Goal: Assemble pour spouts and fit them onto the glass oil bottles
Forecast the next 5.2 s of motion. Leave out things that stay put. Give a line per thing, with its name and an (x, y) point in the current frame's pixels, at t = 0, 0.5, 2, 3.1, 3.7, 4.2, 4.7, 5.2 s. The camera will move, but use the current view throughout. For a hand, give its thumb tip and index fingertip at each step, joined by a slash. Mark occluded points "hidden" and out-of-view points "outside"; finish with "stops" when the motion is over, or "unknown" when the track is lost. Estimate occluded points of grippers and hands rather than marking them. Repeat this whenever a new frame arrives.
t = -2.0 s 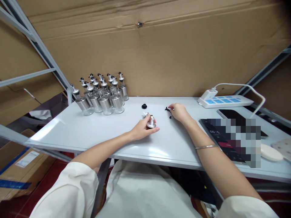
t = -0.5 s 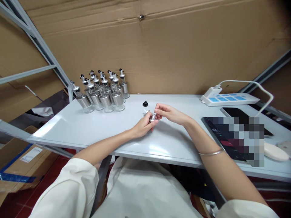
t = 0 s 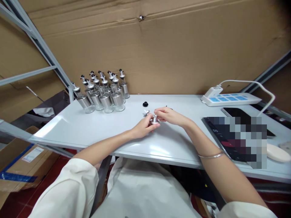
black rubber stopper: hidden hidden hidden hidden hidden (150, 120) (150, 113) (148, 114)
left hand: (160, 124)/(155, 122) (161, 126)/(157, 122) (156, 118)/(154, 119) (157, 119)/(155, 120) (158, 119)/(155, 120) (159, 122)/(156, 119) (151, 115)/(149, 115) (150, 116)/(148, 116)
right hand: (153, 112)/(161, 118) (153, 113)/(165, 118) (175, 108)/(176, 108) (173, 116)/(170, 115) (171, 117)/(171, 115) (153, 114)/(155, 115) (153, 111)/(157, 119) (153, 114)/(155, 121)

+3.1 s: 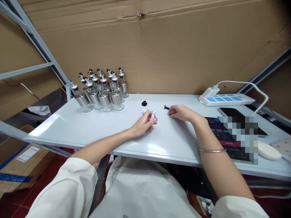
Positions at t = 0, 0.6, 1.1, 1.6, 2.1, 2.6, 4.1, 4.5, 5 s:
silver pour spout body: (153, 115) (153, 115) (153, 117) (154, 113) (152, 115) (147, 110) (152, 109) (149, 108) (149, 107)
black rubber stopper: hidden hidden (149, 119) (150, 113) (148, 113) (145, 108) (148, 107) (145, 105) (145, 105)
left hand: (157, 118)/(154, 119) (157, 118)/(154, 119) (158, 121)/(155, 118) (150, 114)/(148, 114) (149, 116)/(147, 115) (145, 104)/(141, 112) (147, 108)/(148, 106) (145, 106)/(146, 104) (143, 103)/(145, 103)
right hand: (171, 116)/(169, 114) (170, 116)/(169, 115) (153, 113)/(155, 115) (152, 110)/(156, 118) (153, 114)/(154, 120) (146, 110)/(148, 117) (151, 106)/(151, 113) (150, 107)/(148, 113) (149, 109)/(148, 112)

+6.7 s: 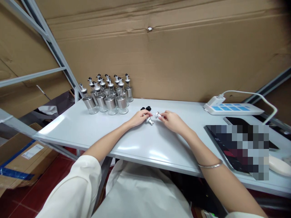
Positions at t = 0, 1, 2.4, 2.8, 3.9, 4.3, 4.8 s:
silver pour spout body: (158, 115) (153, 121) (154, 118) (154, 118) (154, 118) (154, 118) hidden
silver pour spout with black stopper: (97, 88) (97, 88) (95, 89) (95, 89) (96, 88) (91, 85) (153, 121)
black spout lever: hidden hidden hidden hidden hidden (90, 80) (158, 118)
left hand: (148, 116)/(152, 117) (152, 116)/(153, 116) (95, 88)/(94, 87) (96, 88)/(95, 87) (97, 88)/(95, 85) (93, 85)/(89, 81) (154, 124)/(152, 120)
right hand: (160, 117)/(160, 121) (156, 126)/(153, 125) (155, 117)/(152, 113) (154, 118)/(152, 114) (154, 119)/(151, 115) (154, 118)/(152, 115) (160, 114)/(154, 112)

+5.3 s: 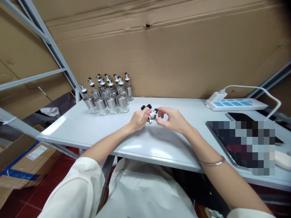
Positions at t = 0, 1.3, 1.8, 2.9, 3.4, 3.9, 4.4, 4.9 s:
black spout lever: (156, 111) (156, 111) (156, 111) (156, 115) (169, 108) (173, 111) stops
small black spout cap: hidden hidden hidden hidden (154, 113) (156, 116) (156, 116) (159, 117)
left hand: (149, 111)/(150, 116) (157, 117)/(153, 118) (156, 117)/(151, 118) (154, 121)/(150, 122) (152, 120)/(150, 118) (153, 123)/(151, 121) stops
right hand: (157, 118)/(155, 115) (156, 116)/(152, 111) (156, 117)/(152, 113) (156, 120)/(154, 119) (167, 108)/(162, 108) (172, 113)/(171, 112) (180, 114)/(174, 115) (179, 115)/(170, 114)

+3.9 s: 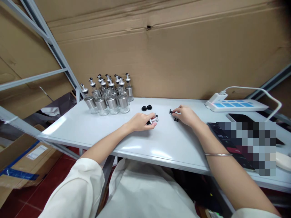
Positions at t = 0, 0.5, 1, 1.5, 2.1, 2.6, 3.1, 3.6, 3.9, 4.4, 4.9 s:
right hand: (173, 114)/(172, 113) (181, 115)/(174, 116) (179, 116)/(171, 115) (178, 114)/(172, 115) (177, 116)/(172, 115) (177, 114)/(171, 114) (180, 115)/(173, 116) (162, 119)/(160, 119) (161, 120)/(161, 120) (162, 120)/(163, 120) (161, 117)/(162, 119)

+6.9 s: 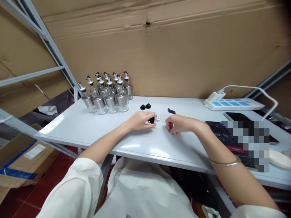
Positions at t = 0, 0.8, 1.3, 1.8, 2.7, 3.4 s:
small black spout cap: hidden (179, 112) (179, 120) (179, 119) hidden hidden
right hand: (174, 133)/(171, 131) (178, 114)/(182, 114) (182, 121)/(179, 120) (177, 121)/(174, 119) (157, 120)/(162, 127) (158, 119)/(165, 126)

